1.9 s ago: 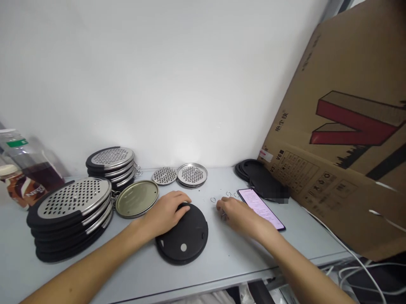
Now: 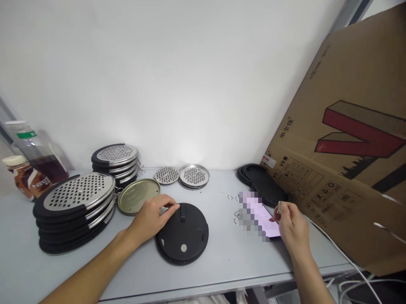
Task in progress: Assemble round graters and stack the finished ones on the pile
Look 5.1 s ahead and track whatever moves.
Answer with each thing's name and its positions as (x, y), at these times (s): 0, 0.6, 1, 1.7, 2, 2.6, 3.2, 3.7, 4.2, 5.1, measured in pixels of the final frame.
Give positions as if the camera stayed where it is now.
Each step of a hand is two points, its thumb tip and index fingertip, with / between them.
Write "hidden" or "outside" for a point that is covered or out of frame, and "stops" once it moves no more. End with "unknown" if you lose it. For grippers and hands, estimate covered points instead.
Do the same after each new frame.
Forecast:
metal snap clip: (278, 208) (266, 209) (260, 206) (285, 210) (290, 224) (287, 229) (279, 216) (271, 203) (191, 195) (182, 204)
left hand: (177, 205)/(178, 209) (178, 206)/(178, 210) (178, 205)/(178, 210) (178, 206)/(179, 210) (179, 206)/(178, 210) (179, 207)/(179, 211) (176, 207)/(171, 215) (177, 203)/(179, 206) (176, 204)/(177, 197) (182, 207)/(186, 200)
right hand: (279, 203)/(276, 212) (269, 206)/(261, 208) (265, 204)/(259, 206) (288, 203)/(281, 208) (294, 218)/(285, 218) (290, 225)/(284, 225) (274, 218)/(268, 215) (277, 197)/(271, 199) (187, 191)/(186, 191) (185, 203)/(184, 206)

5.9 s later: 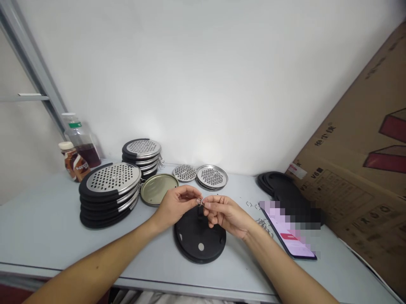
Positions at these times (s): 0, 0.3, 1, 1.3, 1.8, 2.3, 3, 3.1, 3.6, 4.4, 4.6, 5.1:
right hand: (206, 203)/(203, 205) (207, 204)/(204, 201) (203, 201)/(201, 199) (204, 206)/(199, 201) (204, 207)/(199, 203) (205, 206)/(198, 204) (206, 207)/(200, 208) (207, 206)/(201, 207) (207, 200)/(205, 200) (202, 207)/(204, 193) (203, 203)/(202, 200) (210, 202)/(202, 200)

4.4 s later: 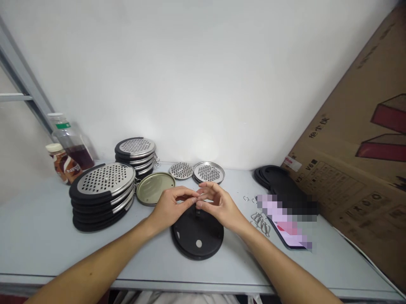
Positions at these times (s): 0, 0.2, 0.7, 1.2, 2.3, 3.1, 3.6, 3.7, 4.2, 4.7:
metal snap clip: (199, 195) (198, 197) (199, 198) (199, 198) (199, 198) (208, 203) (210, 203) (210, 203) (203, 200) (206, 197)
left hand: (196, 198)/(200, 196) (195, 197)/(200, 195) (193, 197)/(198, 196) (192, 199)/(197, 198) (191, 199)/(196, 198) (201, 213)/(200, 202) stops
right hand: (198, 204)/(200, 190) (200, 200)/(199, 197) (207, 199)/(200, 197) (206, 201)/(198, 200) (204, 202)/(197, 201) (204, 202)/(197, 204) (206, 203)/(200, 205) (206, 203)/(200, 205) (207, 203)/(200, 200) (208, 198)/(207, 192)

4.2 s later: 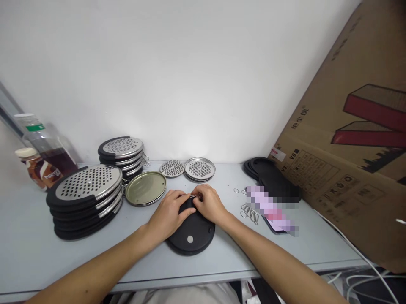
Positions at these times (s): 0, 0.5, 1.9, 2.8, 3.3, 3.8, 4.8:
round grater with black cover: (190, 226) (190, 225) (198, 215) (201, 223) (202, 218) (195, 191) (91, 176)
metal snap clip: (193, 197) (197, 193) hidden (186, 189) (177, 188) hidden hidden
left hand: (193, 209)/(194, 197) (192, 208)/(196, 195) (192, 199)/(191, 182) (184, 179)/(189, 184) (179, 180)/(185, 181) (176, 176)/(186, 180) (78, 165)/(86, 164)
right hand: (198, 199)/(191, 196) (199, 194)/(198, 188) (251, 159)/(209, 161) unknown

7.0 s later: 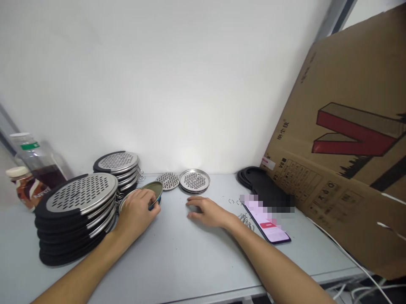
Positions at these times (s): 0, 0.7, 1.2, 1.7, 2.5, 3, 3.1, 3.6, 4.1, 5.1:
gold metal base plate: (143, 198) (186, 228) stops
small perforated steel disc: (167, 181) (167, 181) (167, 181) (167, 181) (167, 181) (167, 181) (168, 182) (175, 196) (188, 230) (184, 229)
left hand: (155, 203)/(155, 206) (179, 254)/(184, 246) (170, 254)/(176, 220) (171, 253)/(172, 227) (169, 252)/(173, 220) (174, 190)/(169, 180) (174, 189)/(168, 181) (180, 206)/(177, 189) (187, 258)/(190, 219) (178, 245)/(185, 206)
right hand: (190, 215)/(185, 206) (198, 207)/(195, 207) (196, 212)/(194, 210) (196, 209)/(194, 212) (195, 209)/(192, 212) (199, 203)/(196, 209) (199, 204)/(196, 208) (200, 202)/(197, 205) (199, 204)/(196, 206) (195, 212)/(194, 211)

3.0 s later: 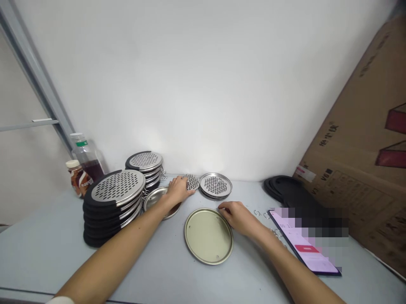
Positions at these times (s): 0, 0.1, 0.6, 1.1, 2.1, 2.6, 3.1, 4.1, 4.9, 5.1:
small perforated steel disc: (188, 182) (189, 183) (198, 199) (211, 236) (207, 234) stops
rimmed perforated steel lid: (215, 184) (215, 184) (215, 184) (215, 184) (215, 184) (215, 184) (215, 185) (216, 185) (209, 180) (206, 183)
left hand: (195, 191)/(190, 181) (195, 190)/(189, 182) (203, 209)/(200, 192) (210, 266)/(214, 225) (201, 250)/(208, 211) (203, 249)/(207, 215) (204, 256)/(209, 222) (204, 255)/(210, 220) (190, 201)/(186, 184) (190, 200)/(182, 179)
right hand: (222, 209)/(218, 214) (222, 209)/(218, 214) (223, 208)/(218, 210) (221, 210)/(218, 211) (218, 218)/(215, 217) (222, 210)/(217, 208) (226, 198)/(222, 196) (226, 195)/(220, 195) (231, 195)/(224, 194) (230, 197)/(223, 197)

